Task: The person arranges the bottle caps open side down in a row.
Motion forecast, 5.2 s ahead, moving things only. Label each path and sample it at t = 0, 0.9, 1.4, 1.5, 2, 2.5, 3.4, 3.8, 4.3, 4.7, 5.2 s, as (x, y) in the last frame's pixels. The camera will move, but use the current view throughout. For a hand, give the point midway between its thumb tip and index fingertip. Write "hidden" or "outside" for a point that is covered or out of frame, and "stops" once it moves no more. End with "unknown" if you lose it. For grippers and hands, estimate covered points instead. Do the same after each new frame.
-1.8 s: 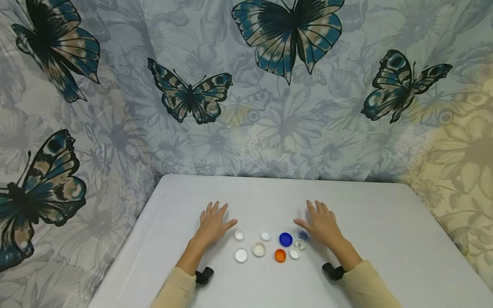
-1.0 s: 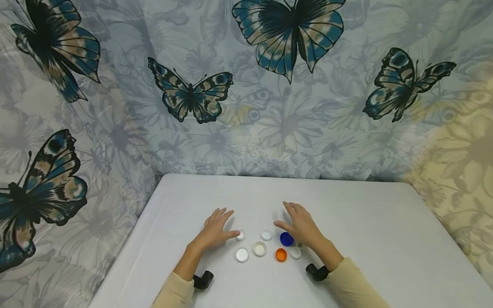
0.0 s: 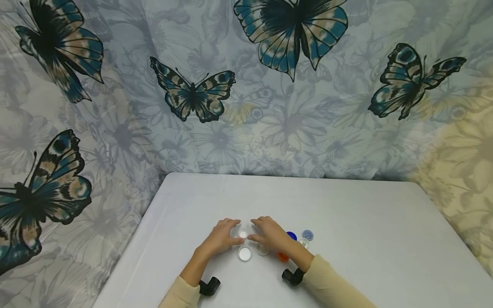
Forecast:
small white bottle cap: (243, 234) (244, 234) (248, 229) (249, 227) (256, 215) (260, 211) (262, 213) stops
left hand: (248, 232) (250, 238) (254, 232) (255, 230) (261, 218) (266, 214) stops
right hand: (256, 230) (254, 237) (257, 232) (258, 230) (265, 217) (269, 213) (272, 216) stops

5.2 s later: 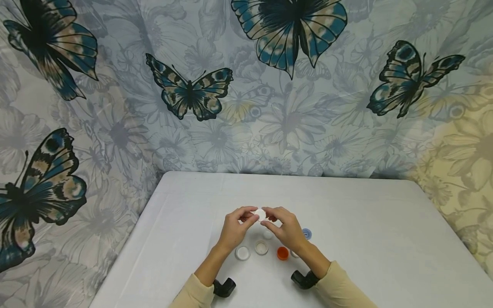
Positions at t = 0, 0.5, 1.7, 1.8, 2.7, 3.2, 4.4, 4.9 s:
small white bottle cap: (260, 214) (260, 214) (252, 209) (248, 207) (226, 200) (222, 201) hidden (222, 202)
left hand: (265, 214) (265, 216) (257, 211) (254, 209) (232, 202) (227, 203) (239, 193) (263, 215)
right hand: (269, 218) (269, 217) (258, 211) (256, 209) (235, 202) (231, 203) (245, 199) (269, 215)

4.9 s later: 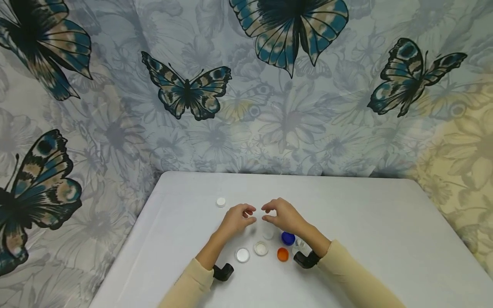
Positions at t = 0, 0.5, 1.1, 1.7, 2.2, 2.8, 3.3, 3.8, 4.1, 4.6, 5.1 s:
white bottle cap with green logo: (268, 234) (268, 234) (268, 233) (268, 233) (268, 228) (267, 223) stops
left hand: (262, 216) (272, 233) (273, 236) (273, 236) (273, 231) (272, 225) stops
right hand: (269, 215) (275, 233) (277, 236) (277, 236) (276, 231) (276, 226) (276, 224) (276, 225) (277, 223) (277, 220) (275, 224)

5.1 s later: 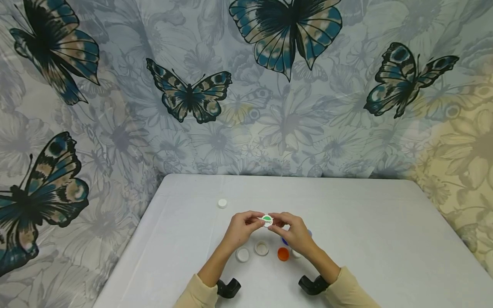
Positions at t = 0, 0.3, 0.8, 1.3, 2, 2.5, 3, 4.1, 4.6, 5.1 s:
white bottle cap with green logo: (267, 220) (267, 221) (266, 221) (266, 223) (252, 212) (237, 205) stops
left hand: (272, 220) (273, 225) (273, 225) (272, 225) (257, 215) (243, 208) (239, 207) (247, 254) (248, 257) (248, 252)
right hand: (275, 223) (274, 225) (274, 225) (274, 226) (259, 216) (244, 209) (242, 207) (252, 256) (251, 257) (254, 252)

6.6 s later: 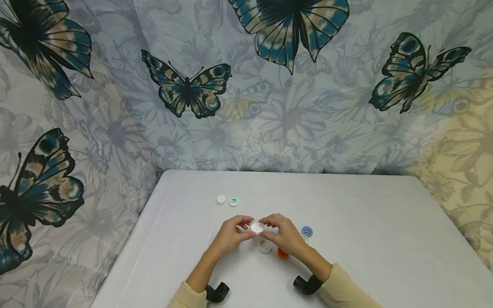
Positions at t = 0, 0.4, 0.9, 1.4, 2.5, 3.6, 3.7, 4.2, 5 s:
wide white bottle cap: (257, 228) (257, 227) (258, 226) (259, 223) (259, 224) (258, 223) (258, 221) (251, 210) (242, 203)
left hand: (261, 228) (262, 228) (262, 226) (262, 222) (263, 227) (262, 226) (262, 224) (256, 212) (247, 205)
right hand: (265, 230) (267, 229) (267, 229) (269, 225) (268, 227) (266, 226) (266, 224) (259, 211) (249, 205)

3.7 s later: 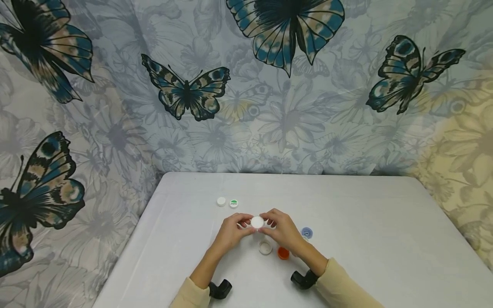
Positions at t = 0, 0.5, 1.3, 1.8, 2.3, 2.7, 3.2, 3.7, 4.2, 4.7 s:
wide white bottle cap: (257, 222) (251, 211) (241, 204) stops
left hand: (261, 225) (255, 213) (247, 207) (253, 217) (261, 237) (264, 247) (264, 250) stops
right hand: (265, 225) (259, 212) (249, 206) (256, 203) (268, 223) (272, 242) (271, 250) stops

